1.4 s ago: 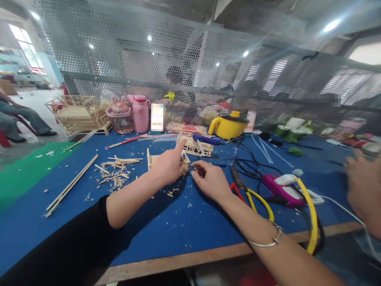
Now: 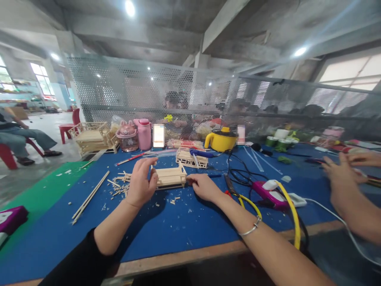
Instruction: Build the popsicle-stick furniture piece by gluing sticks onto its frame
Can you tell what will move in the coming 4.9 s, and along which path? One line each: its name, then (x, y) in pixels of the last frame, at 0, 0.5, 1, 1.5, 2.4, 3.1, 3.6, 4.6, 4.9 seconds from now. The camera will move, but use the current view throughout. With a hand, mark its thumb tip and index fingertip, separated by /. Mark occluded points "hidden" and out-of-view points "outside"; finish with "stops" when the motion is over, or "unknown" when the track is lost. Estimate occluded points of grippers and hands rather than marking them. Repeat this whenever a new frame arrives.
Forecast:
left hand: (152, 172)/(157, 161) (157, 168)/(157, 162) (163, 176)/(163, 176) (171, 185)/(181, 163) (172, 184)/(180, 163) (171, 186)/(174, 179) (167, 180)/(170, 163) (172, 177)/(172, 169) (174, 186)/(174, 177)
right hand: (195, 184)/(185, 184) (191, 186)/(181, 186) (193, 183)/(183, 179) (183, 188)/(181, 180) (182, 188)/(180, 180) (189, 187)/(181, 179) (183, 187)/(181, 175) (184, 187)/(187, 190) (178, 192)/(183, 192)

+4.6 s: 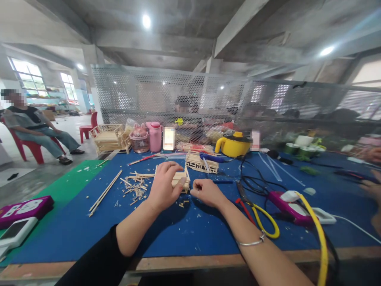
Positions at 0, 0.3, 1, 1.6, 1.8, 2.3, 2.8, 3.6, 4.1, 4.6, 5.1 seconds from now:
left hand: (183, 179)/(182, 171) (184, 189)/(183, 180) (185, 181)/(184, 182) (182, 187)/(184, 182) (179, 178)/(178, 161) (137, 153)/(139, 160) (146, 160)/(147, 155) (184, 184)/(190, 167) (183, 182)/(190, 165) (185, 184)/(191, 162) unknown
right hand: (193, 191)/(196, 194) (187, 195)/(193, 196) (188, 192)/(191, 195) (186, 191)/(189, 194) (187, 190)/(190, 193) (193, 177)/(200, 188) (198, 180)/(196, 178) (188, 189)/(189, 175) (189, 189)/(189, 175) (189, 189)/(189, 175) (192, 186)/(200, 192)

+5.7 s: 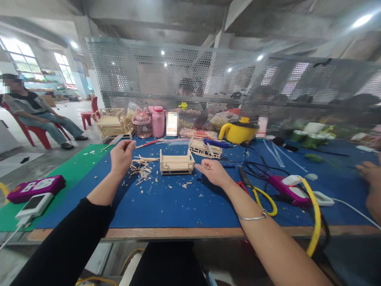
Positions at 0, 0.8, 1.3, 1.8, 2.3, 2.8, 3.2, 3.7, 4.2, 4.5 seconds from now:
left hand: (133, 142)/(134, 145) (171, 191)/(172, 168) (153, 163)/(154, 162) (181, 210)/(178, 230) (183, 205)/(187, 219) (166, 199)/(173, 198) (158, 205)/(170, 198) (164, 194)/(168, 186) (168, 170)/(174, 149) (166, 169)/(162, 147)
right hand: (196, 166)/(209, 171) (180, 208)/(169, 178) (201, 195)/(171, 190) (201, 206)/(185, 197) (195, 226)/(178, 210) (247, 181)/(240, 180) (193, 188)/(191, 185) (193, 185)/(194, 184) (192, 171)/(203, 179) (193, 174)/(196, 174)

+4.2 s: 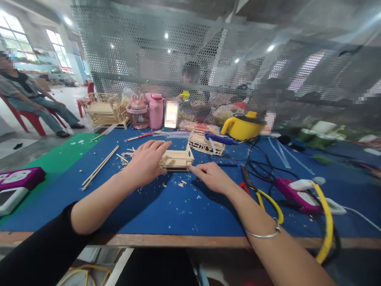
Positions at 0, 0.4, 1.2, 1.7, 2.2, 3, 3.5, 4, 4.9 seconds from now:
short wooden stick piece: hidden hidden (183, 178) (185, 170) (182, 158) (182, 157) (184, 157) (183, 157) hidden
left hand: (163, 167)/(171, 143) (160, 165)/(157, 139) (154, 159)/(156, 144) (173, 167)/(176, 160) (180, 161)/(190, 143) (175, 159)/(186, 144) (175, 155)/(185, 144) (173, 158)/(186, 145) (176, 154)/(186, 144)
right hand: (190, 169)/(202, 178) (191, 171)/(194, 171) (185, 181)/(181, 178) (186, 172)/(184, 174) (184, 161)/(183, 162) (184, 160)/(182, 160) (187, 158)/(184, 159) (184, 159)/(180, 159) (184, 158)/(181, 159)

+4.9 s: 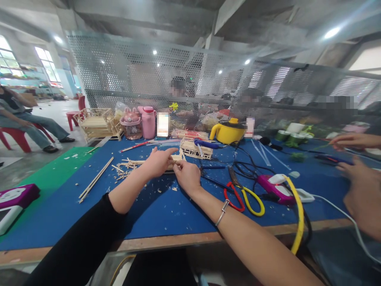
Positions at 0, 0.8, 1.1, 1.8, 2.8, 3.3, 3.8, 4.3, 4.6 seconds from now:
short wooden stick piece: hidden hidden hidden hidden hidden hidden hidden (176, 180) (167, 172)
left hand: (168, 160)/(178, 151) (170, 163)/(179, 153) (171, 164)/(180, 153) (175, 162)/(183, 151) (173, 163)/(181, 147) (170, 164)/(180, 146) (171, 171)/(174, 159) (176, 176)/(175, 170) (170, 175)/(170, 173)
right hand: (176, 164)/(173, 165) (177, 167)/(176, 167) (179, 167)/(177, 167) (179, 165)/(178, 165) (180, 166)/(181, 148) (177, 165)/(176, 151) (178, 165)/(175, 150) (174, 168)/(171, 153) (174, 167)/(171, 152)

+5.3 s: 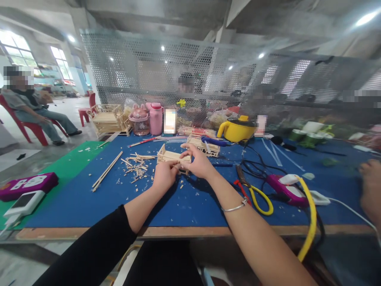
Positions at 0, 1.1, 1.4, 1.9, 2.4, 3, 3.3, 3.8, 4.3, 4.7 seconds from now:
scissors with red and yellow handles: (247, 188) (247, 188) (246, 188) (298, 211) (203, 187) (196, 188) (199, 187) (199, 186) (198, 187) (195, 188)
short wooden stick piece: (179, 164) (176, 168) (181, 171) (183, 166) (185, 169) (184, 171) (188, 176) (185, 169) (184, 177) (182, 177)
left hand: (179, 165)/(182, 164) (175, 168)/(178, 175) (179, 171)/(180, 180) (183, 166)/(188, 171) (185, 169)/(186, 182) (182, 172)/(181, 189) (186, 176)/(184, 194) (184, 171)/(186, 181) (182, 177)/(188, 181) (181, 177)/(190, 177)
right hand: (185, 162)/(181, 148) (211, 171)/(207, 166) (242, 191)/(244, 187) (292, 220)/(284, 197) (198, 190)/(196, 189) (194, 193)/(188, 188) (193, 190)/(193, 191) (191, 192)/(189, 178) (188, 198)/(192, 175) (186, 200)/(190, 174)

